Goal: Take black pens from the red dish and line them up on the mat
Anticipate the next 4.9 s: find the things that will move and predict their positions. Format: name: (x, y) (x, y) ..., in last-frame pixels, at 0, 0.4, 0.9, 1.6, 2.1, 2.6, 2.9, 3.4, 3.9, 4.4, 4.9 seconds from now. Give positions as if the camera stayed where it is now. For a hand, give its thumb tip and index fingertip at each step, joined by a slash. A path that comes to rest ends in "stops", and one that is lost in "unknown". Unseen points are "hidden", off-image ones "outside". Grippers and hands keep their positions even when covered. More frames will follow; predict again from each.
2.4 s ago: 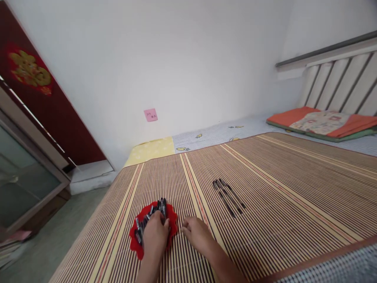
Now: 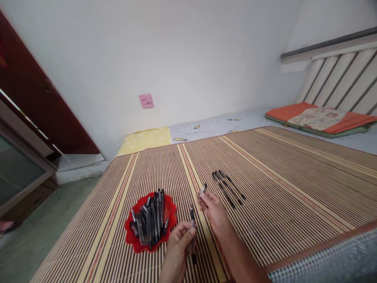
black pen with clear barrel: (193, 235) (193, 230) (195, 230) (193, 230) (193, 230) (194, 230) (194, 230) (195, 230) (210, 220) (225, 195) (226, 197)
clear and black pen cap: (203, 190) (192, 198) (231, 173) (211, 177) stops
left hand: (195, 227)/(194, 231) (193, 224)/(194, 223) (196, 223)/(195, 224) (194, 224)/(194, 225) (194, 223)/(194, 224) (193, 223)/(194, 225) (194, 223)/(195, 225) (195, 224)/(194, 225) (199, 225)/(198, 223) stops
right hand: (199, 193)/(199, 196) (190, 203)/(191, 206) (233, 178)/(232, 179) (213, 181)/(214, 180) (211, 180)/(212, 179) (218, 175)/(217, 175) (216, 176)/(215, 176) (207, 206)/(206, 208) (217, 227)/(216, 231) (230, 204)/(229, 205) (231, 206)/(230, 206)

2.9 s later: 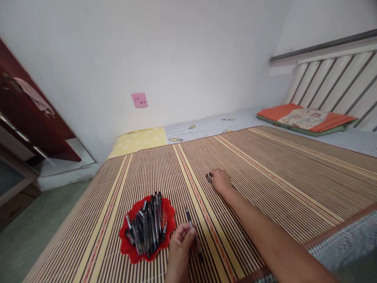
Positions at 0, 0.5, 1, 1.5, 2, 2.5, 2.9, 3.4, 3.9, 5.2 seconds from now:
black pen with clear barrel: (194, 234) (196, 234) (210, 222) (224, 195) stops
right hand: (214, 176)/(212, 176) (207, 208)/(206, 210) (218, 229)/(217, 233) (229, 204)/(228, 205) (230, 206)/(229, 206) (231, 205)/(229, 205) (233, 202)/(228, 199) (233, 201)/(233, 204) (234, 203)/(235, 206) (234, 201)/(237, 208)

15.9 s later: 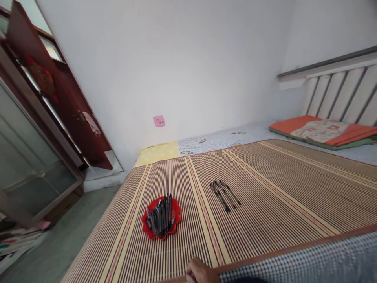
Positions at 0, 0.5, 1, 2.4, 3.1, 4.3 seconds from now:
black pen with clear barrel: hidden hidden hidden (175, 206) (174, 211) (219, 199)
clear and black pen cap: hidden hidden hidden (170, 196) (164, 199) (180, 203)

